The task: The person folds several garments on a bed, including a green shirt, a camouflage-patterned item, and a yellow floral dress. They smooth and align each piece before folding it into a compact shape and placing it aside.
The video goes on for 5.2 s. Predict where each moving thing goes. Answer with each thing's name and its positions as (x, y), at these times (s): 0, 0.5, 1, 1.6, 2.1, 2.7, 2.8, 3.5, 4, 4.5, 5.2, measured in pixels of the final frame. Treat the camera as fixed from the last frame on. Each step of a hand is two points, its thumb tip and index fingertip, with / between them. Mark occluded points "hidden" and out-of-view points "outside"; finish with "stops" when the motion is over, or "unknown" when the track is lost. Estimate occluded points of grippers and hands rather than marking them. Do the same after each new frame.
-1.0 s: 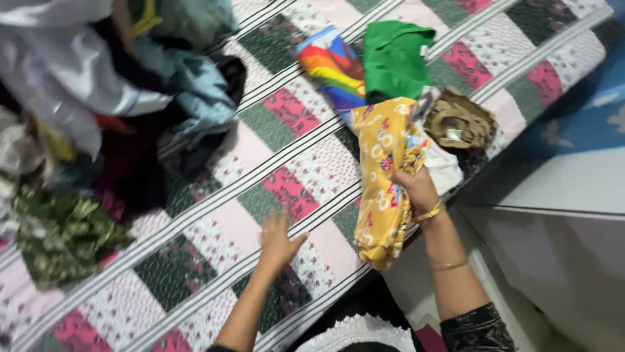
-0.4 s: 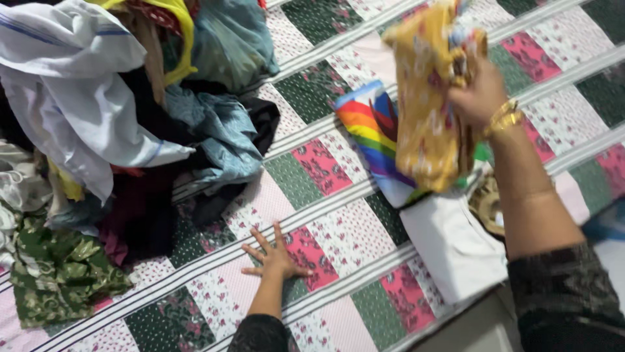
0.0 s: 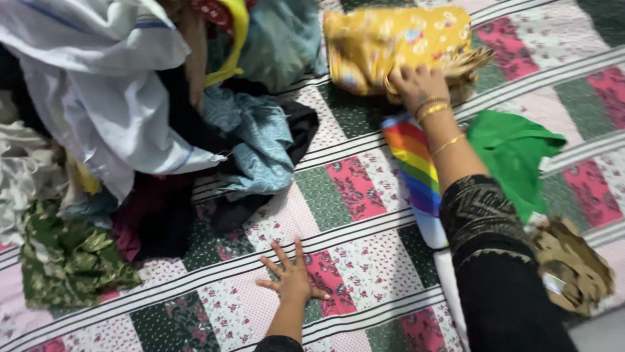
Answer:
yellow patterned folded garment: (402, 53) (424, 40) stops
green floral dress: (72, 259) (72, 259) (72, 259) (73, 287) outside outside outside outside outside outside outside
left hand: (332, 300)/(295, 237) (326, 300)/(296, 237) (249, 321)/(235, 298) outside outside outside outside outside outside outside outside
right hand: (405, 85)/(395, 75) (293, 187)/(298, 186) (217, 296)/(224, 290) (139, 311)/(138, 301) outside outside outside outside outside outside outside

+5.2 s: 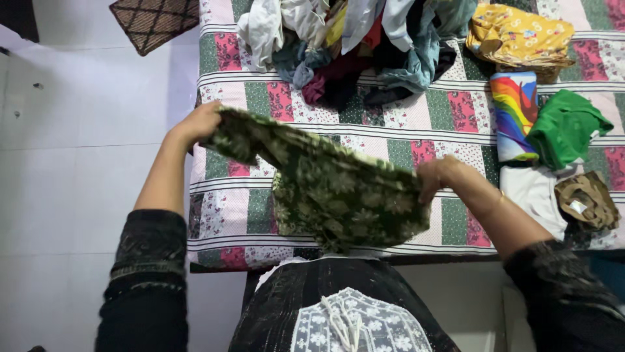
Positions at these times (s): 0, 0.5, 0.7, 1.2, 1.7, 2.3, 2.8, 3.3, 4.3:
green floral dress: (337, 188) (318, 49) (384, 115) (371, 163) (353, 154) (359, 174) (350, 171) (343, 155) (362, 157)
left hand: (216, 115)/(227, 108) (172, 92)/(162, 67) (227, 177)/(237, 163) (258, 231)/(252, 215) (242, 225)/(236, 211) (164, 258)/(154, 254) (310, 221)/(308, 205) (366, 234)/(370, 218) (370, 241)/(390, 230)
right hand: (423, 203)/(422, 187) (505, 109)/(516, 112) (462, 179)/(455, 175) (384, 193)/(391, 192) (250, 152)/(251, 137) (214, 173)/(202, 146) (444, 209)/(455, 205) (456, 204)/(481, 214) (462, 227)/(478, 235)

